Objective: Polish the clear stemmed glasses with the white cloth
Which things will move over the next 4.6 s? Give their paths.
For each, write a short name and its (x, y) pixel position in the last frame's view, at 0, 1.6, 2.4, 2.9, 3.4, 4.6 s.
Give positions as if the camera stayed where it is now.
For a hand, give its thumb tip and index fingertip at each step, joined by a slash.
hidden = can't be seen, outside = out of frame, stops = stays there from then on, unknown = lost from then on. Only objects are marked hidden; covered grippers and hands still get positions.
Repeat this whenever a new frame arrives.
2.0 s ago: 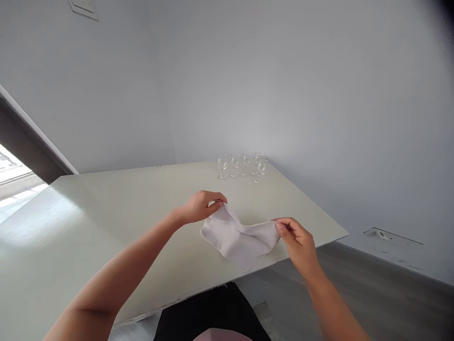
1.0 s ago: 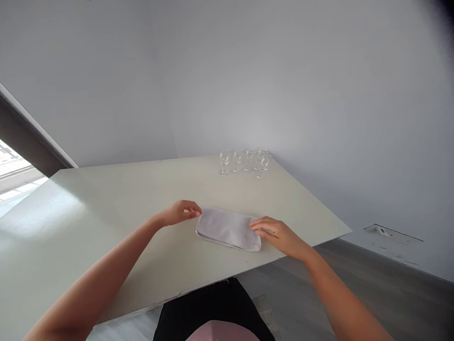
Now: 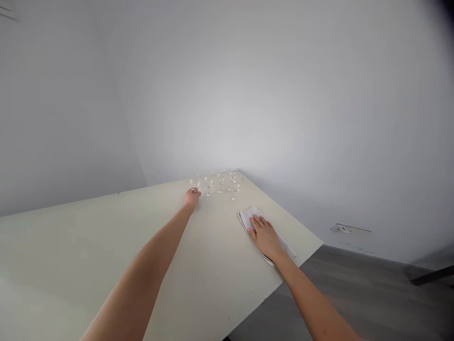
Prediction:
clear stemmed glass: (194, 188) (44, 228) stops
clear stemmed glass: (209, 185) (207, 186) (34, 255) (24, 255) (13, 256) (13, 256)
clear stemmed glass: (235, 188) (235, 188) (235, 188) (235, 188) (235, 188) (222, 187)
left hand: (201, 193)/(198, 189) (44, 260)/(29, 258) (60, 252)/(64, 254) unknown
right hand: (249, 228)/(251, 218) (203, 194)/(204, 190) (166, 247)/(162, 230) (214, 215)/(215, 207) (216, 202)/(218, 200) (218, 194)/(223, 185)

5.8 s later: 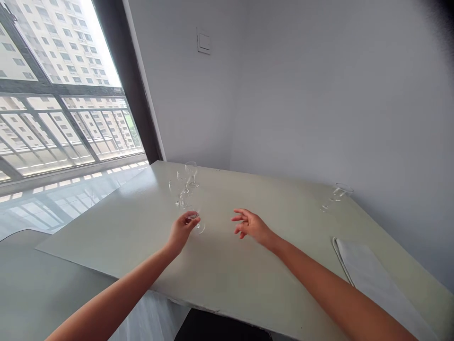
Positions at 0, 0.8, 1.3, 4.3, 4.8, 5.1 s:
white cloth: (376, 282) (376, 282) (376, 282) (284, 212) (275, 285) (375, 301)
clear stemmed glass: (193, 217) (170, 205) stops
clear stemmed glass: (337, 195) (338, 195) (252, 200) hidden hidden hidden
left hand: (200, 218)/(198, 216) (162, 217)/(154, 206) (199, 227)/(204, 221) unknown
right hand: (238, 226)/(235, 211) (323, 202)/(331, 199) (245, 213)/(245, 206) (273, 219)/(273, 209) (266, 313)/(254, 274) (355, 307)/(343, 278)

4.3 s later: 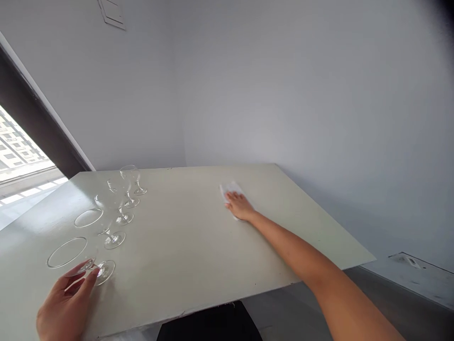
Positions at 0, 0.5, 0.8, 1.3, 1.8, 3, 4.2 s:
white cloth: (233, 196) (227, 270) (300, 247) (280, 214) hidden (215, 231) (218, 236)
clear stemmed glass: hidden hidden hidden (79, 263) (186, 218) (213, 210) (213, 217)
right hand: (227, 205)/(227, 196) (224, 293)/(212, 263) (287, 251)/(279, 234) (272, 209)/(269, 209) unknown

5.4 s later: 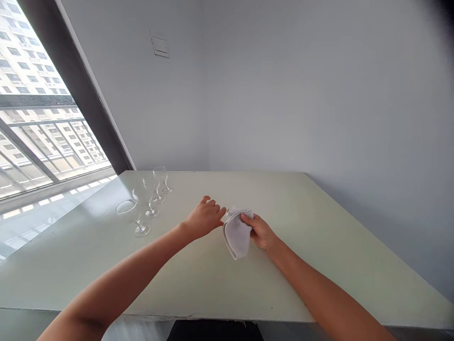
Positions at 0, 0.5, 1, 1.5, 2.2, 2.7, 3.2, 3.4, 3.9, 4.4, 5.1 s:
white cloth: (238, 233) (253, 213) (251, 234) (241, 232) (231, 243) (237, 243) (235, 242) (235, 242) (235, 242) (235, 242) (239, 221)
clear stemmed glass: (133, 215) (133, 215) (133, 215) (133, 215) (133, 215) (133, 215) (133, 215) (133, 215) (133, 215) (133, 215) (176, 203)
clear stemmed glass: (231, 216) (228, 213) (242, 220) (239, 203) (222, 205) (196, 195) (233, 192) (269, 183) (284, 181) (302, 179) (302, 179)
left hand: (224, 221)/(224, 215) (218, 217)/(216, 226) (232, 228)/(231, 230) (233, 218)/(232, 206) (225, 210)/(223, 200) (204, 195)/(196, 187) (238, 207)/(226, 187) (226, 215)/(221, 199) (214, 217)/(213, 209) unknown
right hand: (240, 217)/(236, 217) (251, 214)/(244, 207) (248, 210)/(249, 220) (243, 212)/(235, 215) (232, 226)/(229, 228) (238, 224)/(237, 214) (235, 205)/(232, 204) (265, 189)/(263, 189) unknown

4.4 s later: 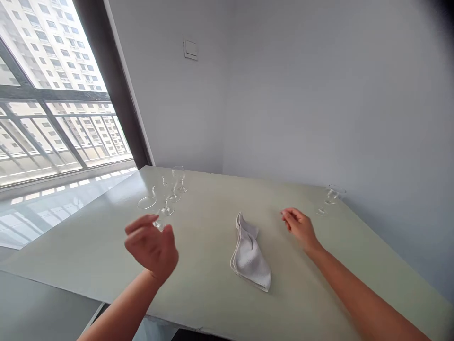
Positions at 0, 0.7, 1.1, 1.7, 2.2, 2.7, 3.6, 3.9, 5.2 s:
white cloth: (249, 254) (257, 233) (269, 215) (256, 242) (260, 248) (260, 253) (281, 206) (254, 228) (264, 248)
clear stemmed glass: (151, 208) (194, 206) (244, 209) (250, 225) (249, 232) (249, 236) (244, 214) (251, 231) (235, 206)
right hand: (286, 213)/(285, 215) (263, 218)/(262, 224) (279, 219)/(274, 225) (259, 233)/(255, 237) (261, 241)/(258, 243) (262, 245)/(256, 244) (282, 218)/(275, 204) (252, 234)/(250, 227) (255, 232)/(254, 238)

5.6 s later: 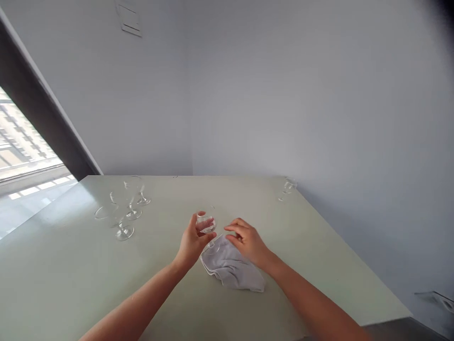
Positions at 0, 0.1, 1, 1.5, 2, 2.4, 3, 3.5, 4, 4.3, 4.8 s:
white cloth: (231, 267) (231, 267) (231, 267) (231, 267) (221, 258) (232, 240) (211, 247) (234, 229) (239, 235) (224, 233) (220, 238)
clear stemmed glass: (113, 219) (113, 219) (113, 219) (113, 219) (122, 219) (184, 217) (205, 239) (205, 230) (206, 229) (202, 231) (203, 231)
clear stemmed glass: (209, 226) (220, 224) (277, 190) (272, 193) stops
left hand: (215, 232)/(204, 216) (224, 232)/(214, 216) (193, 244)/(192, 234) (133, 235)/(122, 235) (133, 224)/(128, 221) (174, 229)/(177, 228) (194, 237)/(203, 228) (192, 233)/(197, 224) (191, 235)/(197, 225) (189, 234)/(195, 225) (187, 234)/(194, 224)
right hand: (228, 237)/(224, 233) (222, 238)/(219, 237) (269, 195)/(268, 195) (264, 212)/(264, 212) (209, 275)/(212, 272) (243, 217)/(240, 220) (208, 252)/(210, 256) (237, 232)/(238, 234) (249, 216)/(243, 224) (235, 224)/(232, 227) (219, 234)/(216, 234)

